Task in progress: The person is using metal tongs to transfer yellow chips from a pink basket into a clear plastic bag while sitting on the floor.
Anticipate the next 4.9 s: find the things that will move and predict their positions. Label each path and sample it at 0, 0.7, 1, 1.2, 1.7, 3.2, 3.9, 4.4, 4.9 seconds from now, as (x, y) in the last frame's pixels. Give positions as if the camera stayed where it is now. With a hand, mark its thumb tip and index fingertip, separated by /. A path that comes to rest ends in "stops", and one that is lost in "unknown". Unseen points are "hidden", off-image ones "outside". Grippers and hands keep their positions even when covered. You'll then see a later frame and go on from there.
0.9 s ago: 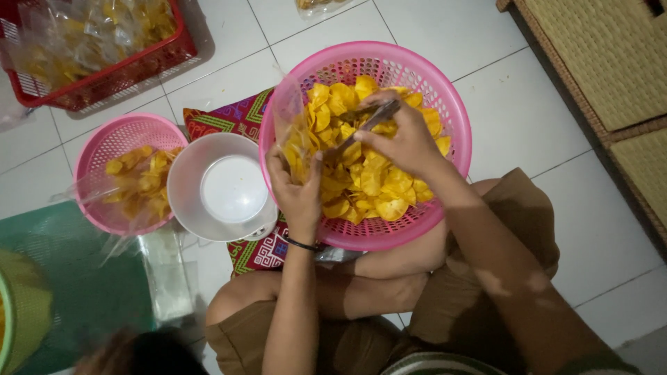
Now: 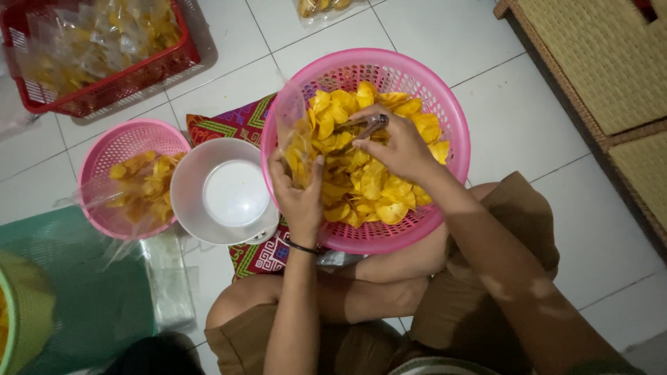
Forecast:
metal tongs: (361, 130) (378, 107) (380, 114) (366, 126) (377, 115) (372, 126) (370, 133) (373, 126) (409, 91)
clear plastic bag of chips: (296, 141) (296, 142) (296, 142) (296, 142) (296, 144) (297, 144) (295, 143) (297, 143) (322, 142)
left hand: (321, 157)/(293, 143) (322, 157)/(291, 143) (322, 157)/(292, 143) (320, 156)/(290, 140) (321, 157)/(292, 143) (321, 157)/(292, 142) (320, 155)/(293, 142) (321, 156)/(292, 142) (337, 156)/(308, 137)
right hand: (357, 144)/(354, 118) (378, 114)/(389, 92) (375, 120)/(384, 98) (364, 139)/(372, 115) (371, 124)/(377, 105) (363, 137)/(370, 114) (359, 145)/(361, 121) (361, 140)/(362, 119) (414, 88)/(423, 77)

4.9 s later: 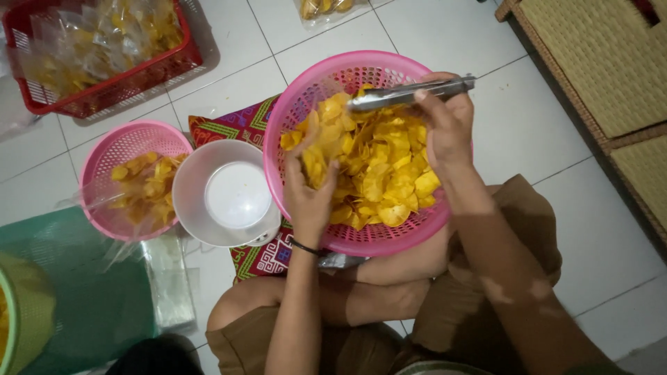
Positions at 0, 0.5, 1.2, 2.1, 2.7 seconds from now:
metal tongs: (411, 93) (429, 77) (418, 86) (403, 91) (378, 118)
clear plastic bag of chips: (323, 144) (344, 141) (340, 139) (288, 141) (310, 138)
left hand: (339, 157)/(309, 138) (346, 170)/(317, 146) (342, 172)/(318, 143) (318, 160)/(284, 145) (329, 161)/(295, 140)
right hand: (416, 90)/(425, 78) (455, 81)/(450, 68) (444, 87)/(440, 69) (419, 89)/(423, 74) (372, 126)/(384, 100)

